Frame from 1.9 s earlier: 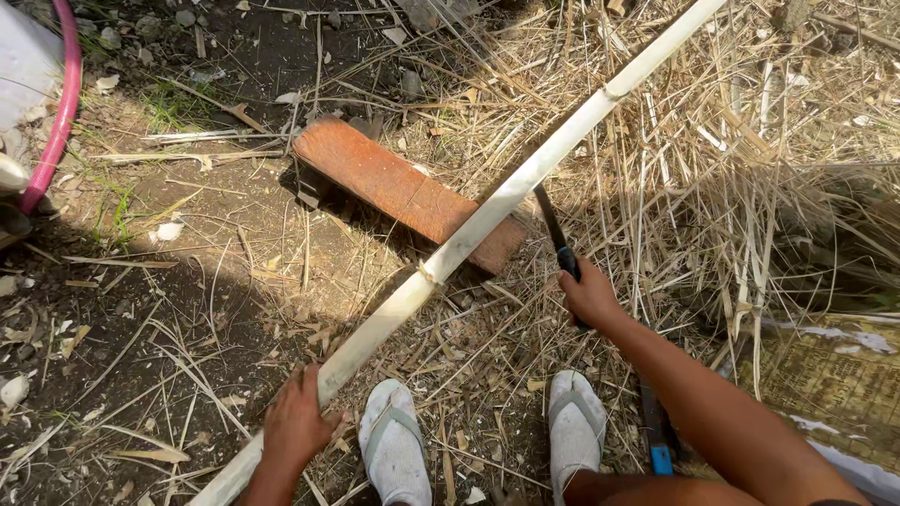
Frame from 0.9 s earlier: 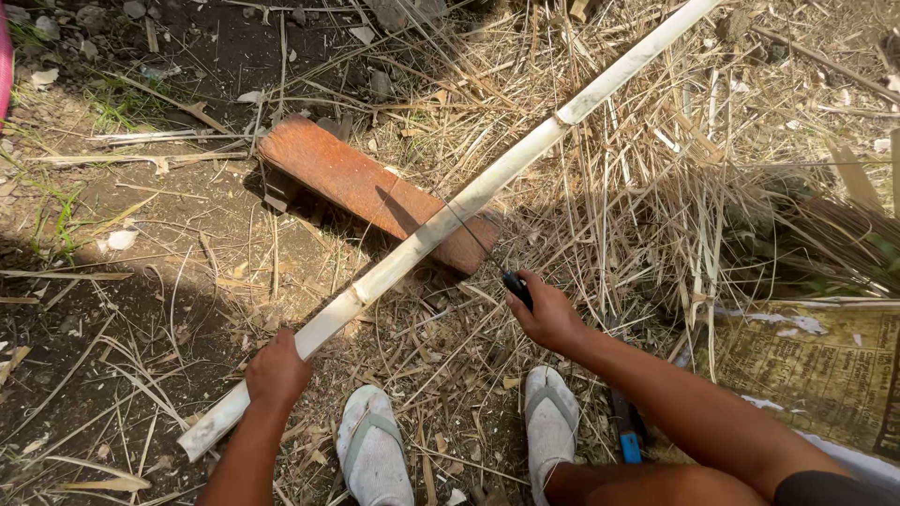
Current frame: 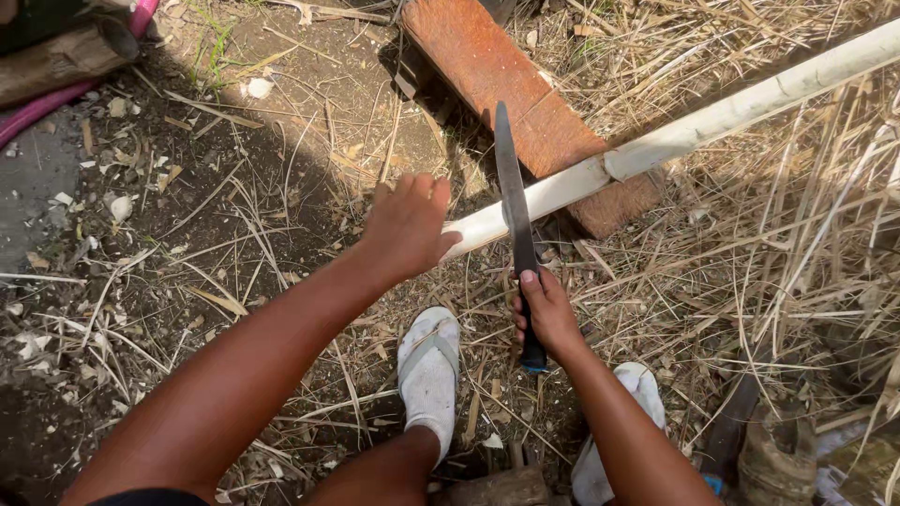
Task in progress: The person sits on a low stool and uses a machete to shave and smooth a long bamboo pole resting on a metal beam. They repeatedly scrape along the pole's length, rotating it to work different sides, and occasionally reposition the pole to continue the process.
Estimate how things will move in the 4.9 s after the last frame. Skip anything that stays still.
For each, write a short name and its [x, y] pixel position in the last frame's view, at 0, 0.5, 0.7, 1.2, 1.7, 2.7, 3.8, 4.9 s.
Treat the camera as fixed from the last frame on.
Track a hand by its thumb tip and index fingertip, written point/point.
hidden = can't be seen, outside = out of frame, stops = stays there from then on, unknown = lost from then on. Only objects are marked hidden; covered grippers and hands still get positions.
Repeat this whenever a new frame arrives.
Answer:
long pale bamboo strip: [661, 145] [617, 158] [617, 159] [568, 173] [550, 188] [567, 174] [566, 184] [579, 188]
machete with dark handle: [519, 232] [517, 219] [462, 233] [478, 209] [346, 303] [512, 196] [483, 198] [550, 203]
left hand: [456, 242]/[440, 192] [621, 173]/[597, 161] [623, 168]/[596, 152] [617, 163]/[593, 150] [621, 162]/[599, 154] [623, 160]/[599, 146] [613, 162]/[608, 150] [626, 175]/[627, 164]
right hand: [525, 273]/[516, 283] [509, 294]/[506, 308] [490, 304]/[493, 317] [496, 268]/[495, 284] [383, 344]/[396, 349] [494, 264]/[486, 278] [489, 256]/[480, 271] [515, 283]/[506, 287]

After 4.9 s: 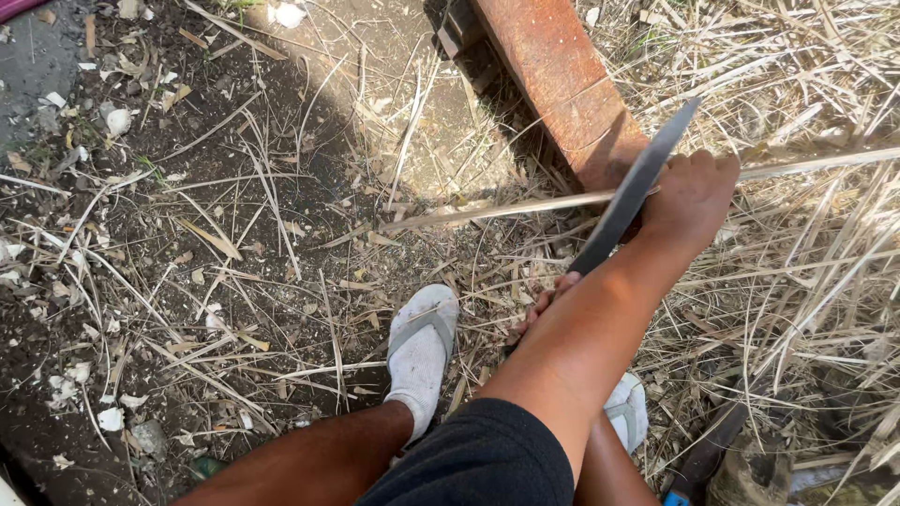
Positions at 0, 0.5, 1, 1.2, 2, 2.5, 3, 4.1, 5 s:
long pale bamboo strip: [654, 190] [644, 194] [644, 167] [646, 164] [642, 161] [639, 146] [741, 183] [657, 218] [727, 205]
machete with dark handle: [624, 205] [412, 246] [440, 248] [559, 206] [496, 203] [541, 188] [531, 335] [729, 318] [734, 248]
left hand: [715, 187]/[719, 174] [712, 197]/[723, 172] [720, 182]/[727, 152] [720, 162]/[714, 145] [730, 143]/[730, 146] [729, 128]/[739, 131] [677, 171]/[698, 147] [529, 249]/[541, 224] [529, 271]/[532, 274]
right hand: [562, 285]/[549, 286] [429, 309]/[437, 323] [459, 316]/[457, 330] [528, 303]/[515, 313] [454, 305]/[459, 311] [507, 270]/[501, 278] [566, 376]/[584, 366] [727, 413]/[770, 421] [763, 337]/[791, 364]

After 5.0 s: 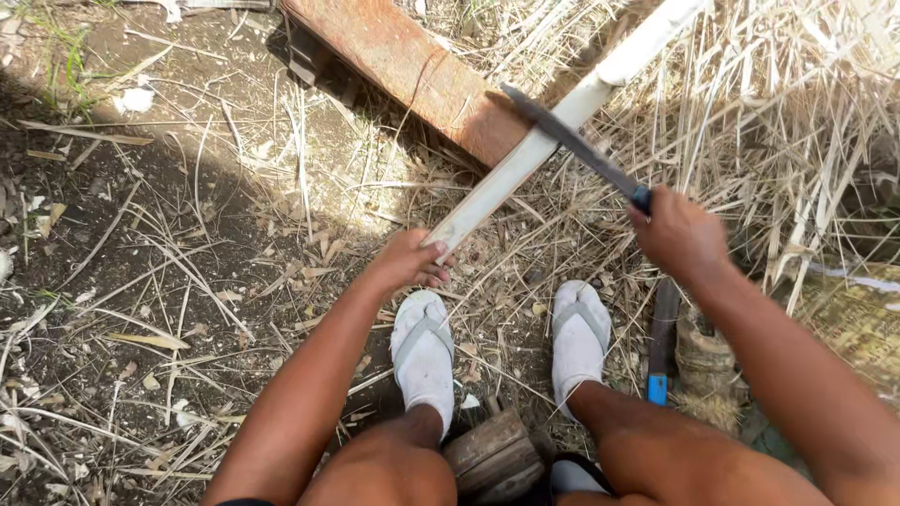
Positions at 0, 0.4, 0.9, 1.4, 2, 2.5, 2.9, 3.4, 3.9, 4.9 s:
long pale bamboo strip: [562, 121] [567, 114] [574, 116] [581, 104] [564, 115] [528, 133] [528, 135] [564, 108] [545, 125] [547, 129]
machete with dark handle: [584, 152] [495, 196] [557, 129] [571, 97] [473, 219] [610, 107] [773, 63] [486, 246] [541, 157] [508, 229]
left hand: [444, 242]/[447, 244] [441, 242]/[451, 244] [435, 254]/[442, 257] [428, 256]/[432, 256] [422, 257]/[429, 258] [378, 282]/[385, 283] [401, 298]/[369, 287] [436, 263]/[423, 255] [428, 278]/[410, 265] [419, 297]/[413, 292]
right hand: [632, 208]/[658, 219] [566, 248]/[574, 239] [624, 170]/[633, 168] [614, 152]/[643, 134] [555, 225]/[576, 215] [652, 153]/[665, 166] [733, 120]/[744, 144] [569, 264]/[590, 250] [594, 223]/[619, 222] [579, 276]/[602, 273]

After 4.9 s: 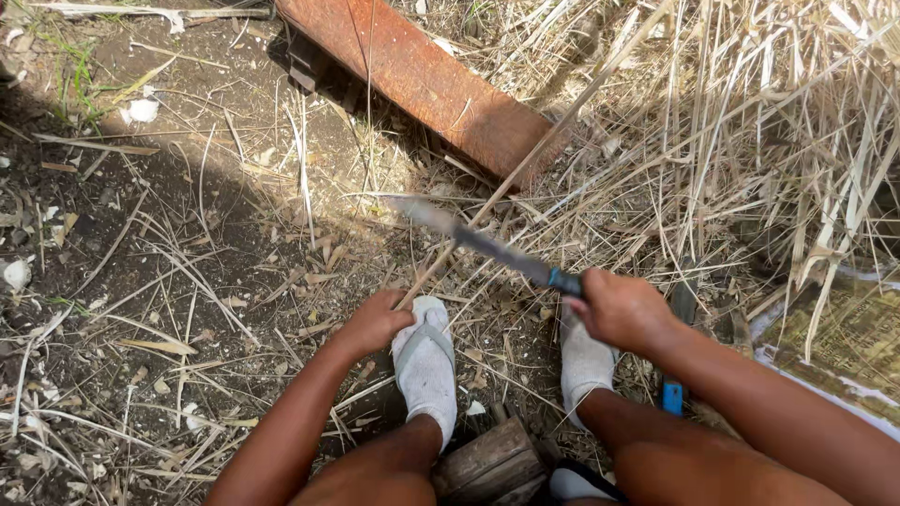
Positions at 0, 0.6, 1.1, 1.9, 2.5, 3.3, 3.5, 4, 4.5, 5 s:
long pale bamboo strip: [540, 146] [532, 160] [519, 176] [546, 127] [535, 142] [519, 166] [532, 148] [558, 131] [544, 146] [525, 163]
machete with dark handle: [499, 250] [642, 91] [776, 62] [450, 280] [668, 48] [805, 51] [684, 80] [495, 229] [562, 148] [633, 85]
left hand: [410, 319]/[405, 313] [392, 346]/[394, 345] [364, 370]/[364, 358] [409, 295]/[389, 283] [399, 321]/[378, 306] [365, 355]/[345, 336] [376, 319]/[359, 322] [401, 287]/[390, 287] [391, 297]/[380, 298] [359, 354]/[345, 344]
right hand: [571, 300]/[597, 297] [656, 157]/[682, 181] [751, 123]/[756, 150] [532, 281]/[566, 273] [680, 124]/[710, 147] [784, 113]/[799, 127] [694, 178]/[715, 198] [553, 281]/[584, 283] [604, 211]/[636, 217] [684, 156]/[717, 168]

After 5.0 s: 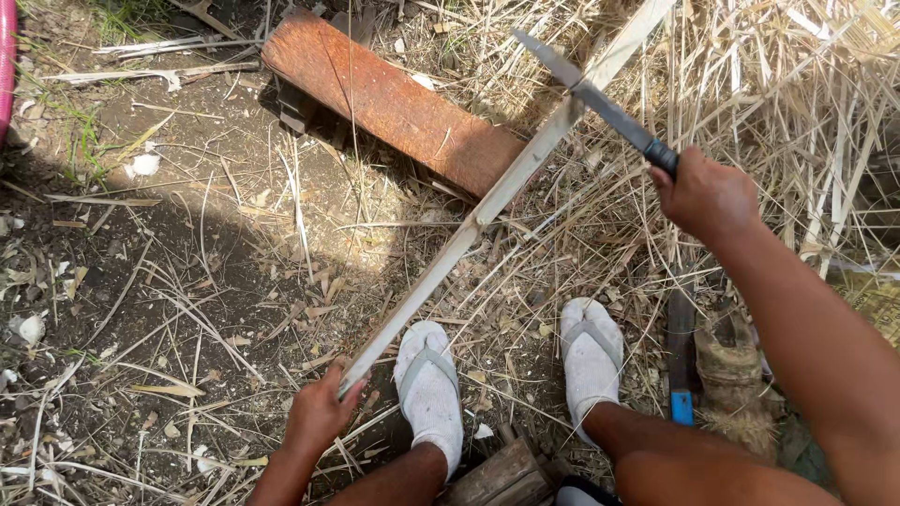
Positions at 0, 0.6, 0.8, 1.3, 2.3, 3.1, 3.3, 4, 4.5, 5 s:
long pale bamboo strip: [509, 186] [544, 134] [478, 223] [481, 237] [467, 233] [461, 226] [458, 228] [457, 238] [447, 252] [475, 243]
machete with dark handle: [602, 107] [463, 266] [563, 137] [544, 141] [570, 123] [563, 154] [548, 169] [577, 121] [557, 137] [579, 134]
left hand: [359, 384]/[345, 375] [435, 297]/[404, 284] [401, 347]/[370, 332] [379, 387]/[349, 371] [332, 411]/[305, 401] [399, 333]/[372, 308] [383, 351]/[356, 339] [346, 394]/[321, 379] [365, 356]/[351, 349] [351, 400]/[332, 385]
right hand: [657, 169]/[691, 179] [530, 296]/[561, 283] [594, 201]/[623, 214] [588, 211]/[617, 216] [631, 175]/[653, 183] [614, 227]/[636, 204] [602, 223]/[630, 212] [611, 203]/[640, 210] [602, 187]/[636, 195] [619, 195]/[649, 212]

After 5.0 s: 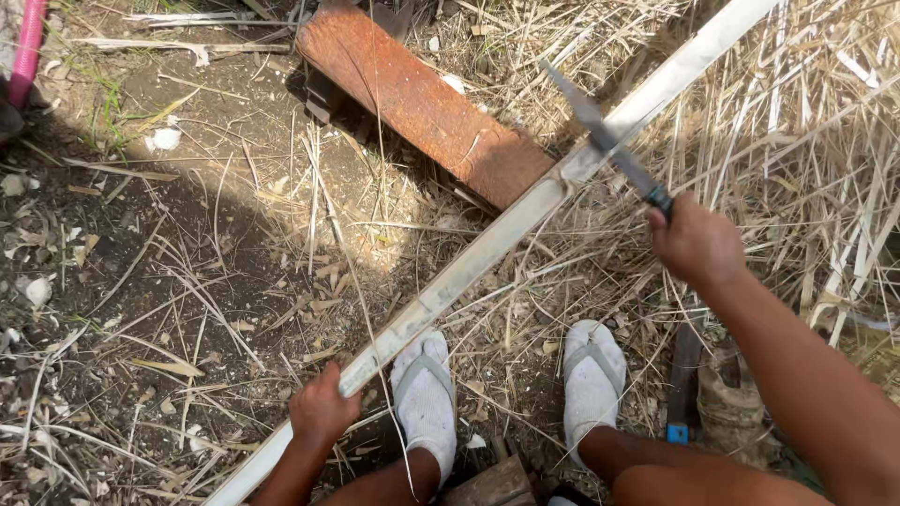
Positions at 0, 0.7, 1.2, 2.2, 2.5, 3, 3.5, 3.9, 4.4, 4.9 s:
long pale bamboo strip: [492, 246] [476, 221] [493, 245] [519, 219] [526, 213] [525, 212] [509, 238] [496, 237] [482, 248] [483, 243]
machete with dark handle: [612, 146] [579, 184] [511, 244] [523, 220] [567, 177] [663, 104] [838, 101] [534, 223] [677, 118] [525, 226]
left hand: [353, 390]/[336, 372] [392, 322]/[361, 281] [419, 343]/[388, 338] [415, 354]/[405, 350] [396, 377]/[381, 382] [346, 421]/[340, 429] [336, 433]/[333, 430] [396, 345]/[378, 335] [362, 377]/[344, 363] [363, 353]/[360, 337]
right hand: [646, 212]/[675, 232] [627, 253]/[648, 239] [570, 293]/[597, 285] [580, 273]/[611, 278] [616, 233]/[644, 250] [667, 179]/[693, 201] [792, 150]/[785, 171] [577, 278]/[603, 281] [719, 175]/[750, 198] [588, 274]/[618, 279]

